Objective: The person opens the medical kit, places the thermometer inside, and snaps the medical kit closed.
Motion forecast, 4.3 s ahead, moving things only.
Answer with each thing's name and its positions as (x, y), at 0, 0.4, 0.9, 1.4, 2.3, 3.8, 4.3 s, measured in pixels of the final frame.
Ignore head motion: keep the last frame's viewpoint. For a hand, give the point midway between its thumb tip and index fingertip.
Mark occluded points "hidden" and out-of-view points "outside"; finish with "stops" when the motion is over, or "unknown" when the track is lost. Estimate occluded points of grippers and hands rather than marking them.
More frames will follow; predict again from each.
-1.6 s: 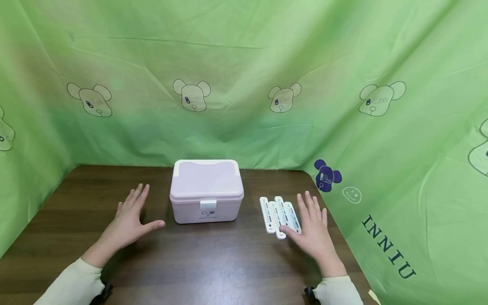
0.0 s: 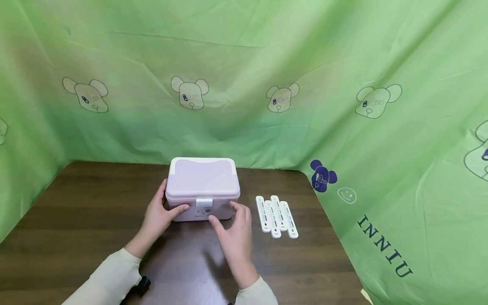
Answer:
right hand: (233, 209) (220, 206) (216, 204) (215, 202) (218, 207) (243, 224) (255, 200)

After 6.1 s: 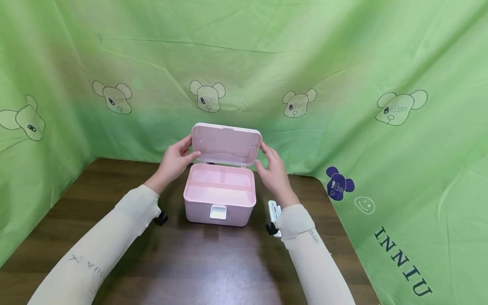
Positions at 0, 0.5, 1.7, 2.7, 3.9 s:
left hand: (210, 143) (211, 154) (208, 163) (209, 165) (211, 196)
right hand: (270, 151) (265, 157) (264, 167) (264, 169) (301, 198)

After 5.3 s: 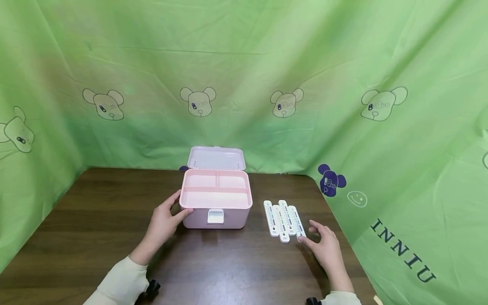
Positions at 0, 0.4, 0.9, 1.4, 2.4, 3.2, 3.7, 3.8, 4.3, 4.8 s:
white cased thermometer: (297, 223) (297, 223) (298, 223) (300, 225) (286, 191) (254, 182) (236, 189) (233, 192) (229, 196) (220, 199)
right hand: (318, 228) (314, 233) (314, 234) (318, 237) (311, 197) (280, 182) (261, 187) (259, 189) (254, 194) (248, 197)

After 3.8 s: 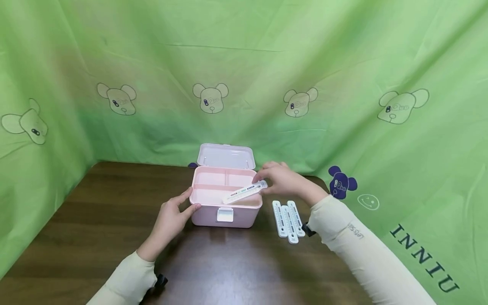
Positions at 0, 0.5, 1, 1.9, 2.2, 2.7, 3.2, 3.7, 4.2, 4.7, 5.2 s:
white cased thermometer: (245, 192) (240, 196) (231, 198) (216, 199) stops
right hand: (270, 189) (265, 194) (259, 198) (244, 198) (244, 199) (244, 199) (253, 186) (280, 181) (301, 191) (314, 207) (318, 218)

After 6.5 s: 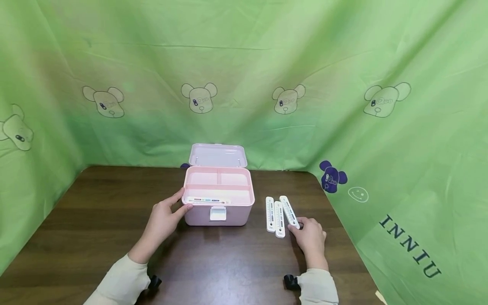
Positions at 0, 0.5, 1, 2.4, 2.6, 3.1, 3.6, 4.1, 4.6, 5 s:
white cased thermometer: (290, 213) (289, 213) (292, 208) (270, 188) (263, 187) (250, 186) (243, 190) (237, 191) (224, 192) (217, 191)
right hand: (306, 223) (308, 224) (314, 217) (296, 191) (290, 189) (278, 185) (271, 188) (266, 189) (253, 191) (247, 190)

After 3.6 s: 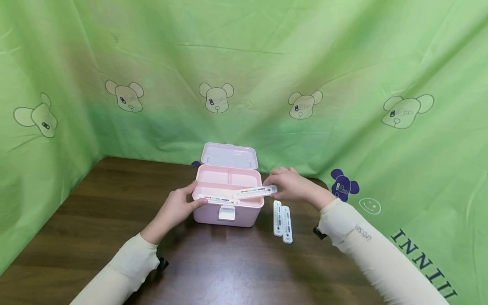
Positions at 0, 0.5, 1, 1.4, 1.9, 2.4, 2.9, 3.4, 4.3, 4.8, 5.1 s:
white cased thermometer: (255, 192) (248, 192) (235, 192) (228, 192) (221, 192) stops
right hand: (281, 192) (276, 193) (263, 193) (257, 192) (249, 194) (249, 193) (248, 191) (263, 185) (300, 205) (303, 220) (303, 223)

